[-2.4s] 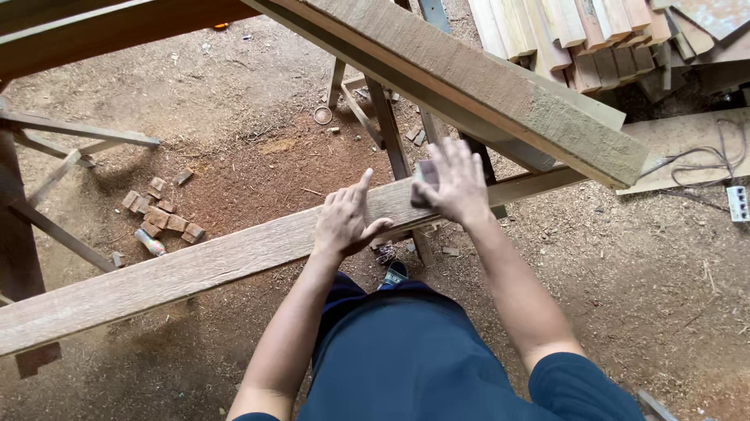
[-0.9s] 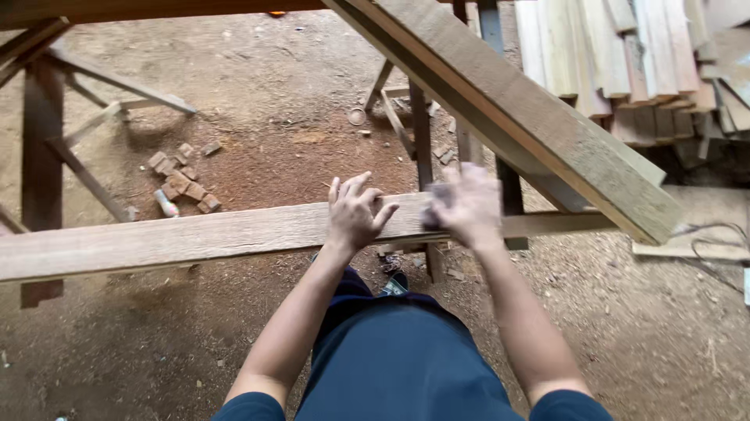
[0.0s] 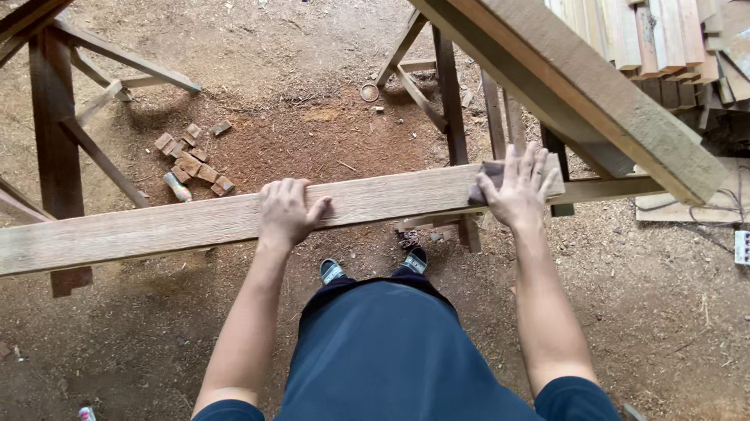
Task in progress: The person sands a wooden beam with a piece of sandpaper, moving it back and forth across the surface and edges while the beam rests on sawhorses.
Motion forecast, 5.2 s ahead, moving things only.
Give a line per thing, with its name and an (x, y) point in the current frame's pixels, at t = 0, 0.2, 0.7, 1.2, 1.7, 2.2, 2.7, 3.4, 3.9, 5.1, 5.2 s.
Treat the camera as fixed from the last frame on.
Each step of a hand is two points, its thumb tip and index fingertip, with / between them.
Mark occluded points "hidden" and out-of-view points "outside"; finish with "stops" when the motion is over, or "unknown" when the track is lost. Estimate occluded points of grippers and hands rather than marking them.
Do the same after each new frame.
dark folded sandpaper: (490, 182) (419, 186) (438, 178) (423, 179) (416, 186) (359, 202) (367, 205) (421, 188) (448, 185) (432, 194) (433, 193)
left hand: (329, 201)/(306, 185) (319, 189)/(309, 184) (324, 191)/(309, 166) (320, 190)/(307, 165) (329, 195)/(307, 165) (325, 200)/(318, 181) (322, 200)/(309, 197) (367, 182)/(348, 189) (369, 184)/(350, 187) (403, 230)/(385, 174) (401, 230)/(382, 174)
right hand: (477, 174)/(514, 144) (416, 163)/(438, 137) (435, 162)/(461, 143) (410, 167)/(436, 144) (402, 178)/(425, 151) (339, 200)/(335, 175) (336, 208)/(346, 172) (405, 183)/(419, 150) (392, 187)/(415, 148) (416, 187)/(439, 153) (414, 191)/(438, 155)

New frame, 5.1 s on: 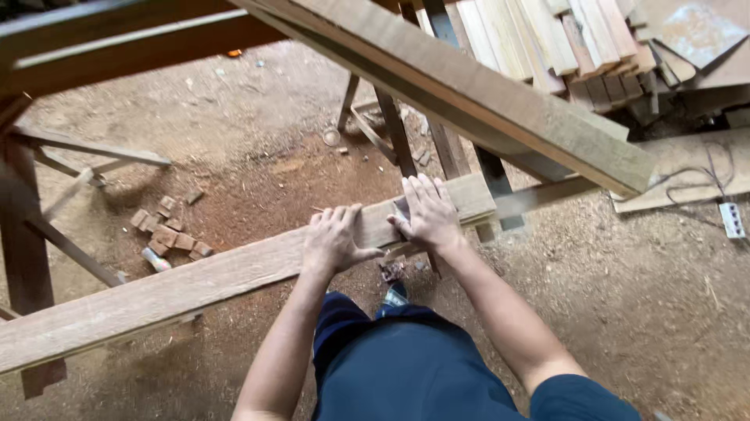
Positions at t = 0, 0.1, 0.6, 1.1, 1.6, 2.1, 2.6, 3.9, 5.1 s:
dark folded sandpaper: (407, 215) (407, 214) (425, 201) (423, 204) (420, 208) (443, 204) (427, 210) (440, 200) (342, 222)
left hand: (383, 257)/(356, 203) (381, 257)/(353, 203) (379, 252)/(351, 203) (384, 253)/(352, 200) (382, 256)/(350, 206) (385, 259)/(353, 207) (386, 258)/(355, 204) (245, 243)/(219, 256) (227, 236)/(227, 248)
right hand: (388, 212)/(406, 173) (388, 215)/(406, 174) (403, 198)/(424, 176) (394, 207)/(409, 179) (404, 201)/(423, 155) (397, 208)/(415, 174) (402, 202)/(409, 168) (435, 182)/(448, 173) (332, 206)/(346, 194)

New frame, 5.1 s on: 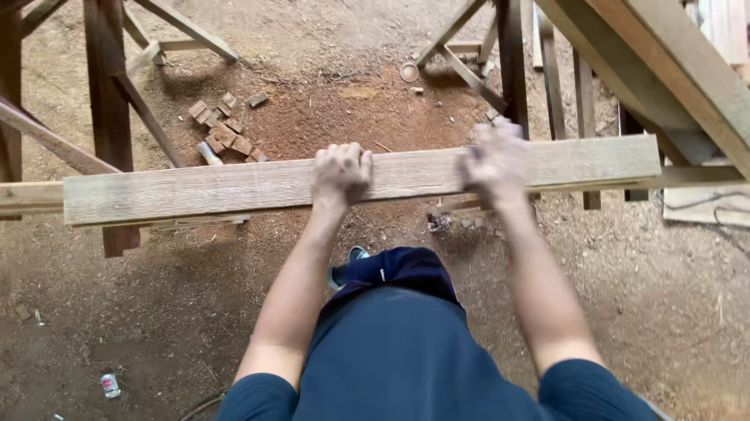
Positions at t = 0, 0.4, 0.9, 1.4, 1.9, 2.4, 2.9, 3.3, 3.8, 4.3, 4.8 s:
dark folded sandpaper: (473, 170) (396, 180) (490, 170) (506, 166) (426, 164) (414, 171) (489, 165) (387, 181) (384, 177) (421, 171) (377, 181)
left hand: (366, 154)/(354, 167) (362, 148)/(358, 157) (369, 154)/(362, 161) (377, 157)/(365, 162) (369, 146)/(363, 151) (361, 152)/(356, 164) (361, 153)/(355, 165) (363, 154)/(350, 165) (361, 159)/(353, 164) (364, 161)/(353, 162) (393, 201)/(378, 140)
right hand: (470, 150)/(484, 142) (384, 162)/(399, 137) (491, 137)/(516, 120) (503, 146)/(515, 137) (415, 155)/(435, 124) (408, 151)/(420, 131) (484, 142)/(518, 127) (377, 171)/(393, 135) (382, 164)/(392, 138) (414, 159)/(434, 132) (383, 153)/(391, 122)

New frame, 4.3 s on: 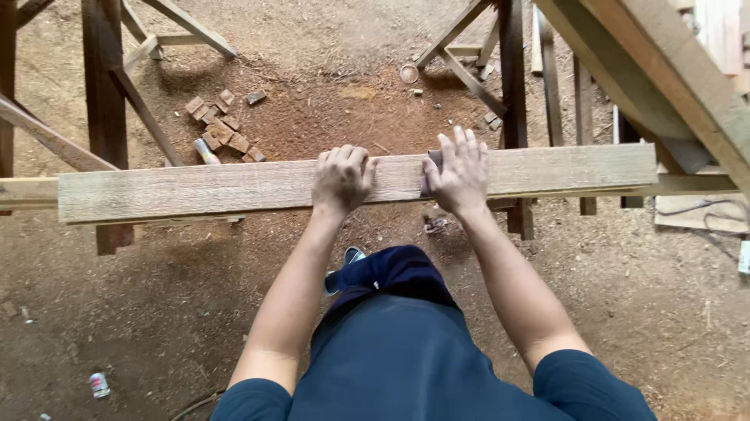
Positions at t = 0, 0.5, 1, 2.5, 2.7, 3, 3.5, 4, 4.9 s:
dark folded sandpaper: (435, 171) (393, 178) (429, 178) (462, 163) (352, 157) (325, 172) (239, 185) (237, 181) (270, 189)
left hand: (380, 158)/(368, 160) (409, 198)/(395, 138) (448, 211)/(424, 156) (470, 176)/(454, 140) (346, 186)/(339, 159) (335, 181)/(310, 146) (257, 192)/(226, 162) (249, 189)/(211, 158) (276, 194)/(256, 157)
right hand: (429, 158)/(449, 133) (400, 151)/(408, 121) (462, 147)/(460, 156) (471, 154)/(468, 144) (468, 157)/(471, 145) (428, 150)/(436, 142) (378, 171)/(387, 162) (366, 171)/(374, 175) (321, 179)/(333, 173)

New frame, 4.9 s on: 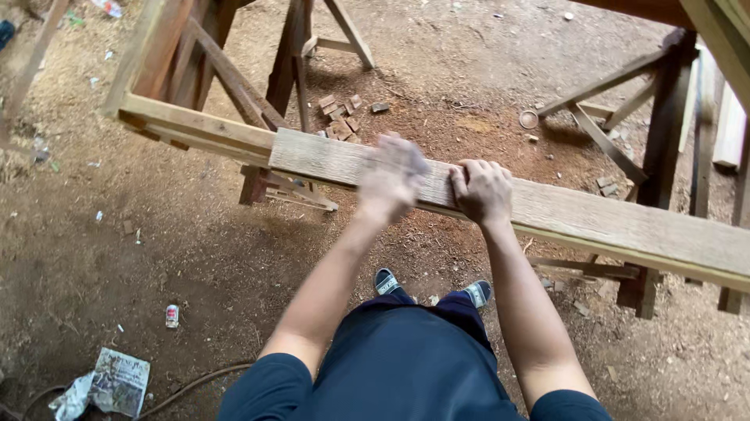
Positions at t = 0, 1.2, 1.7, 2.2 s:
dark folded sandpaper: (409, 163) (381, 159) (366, 166) (324, 149)
left hand: (413, 168)/(405, 132) (395, 163)/(356, 129) (378, 193)/(362, 142) (330, 186)/(318, 134)
right hand: (453, 167)/(461, 166) (433, 165)/(437, 153) (408, 162)/(419, 155) (400, 162)/(415, 154)

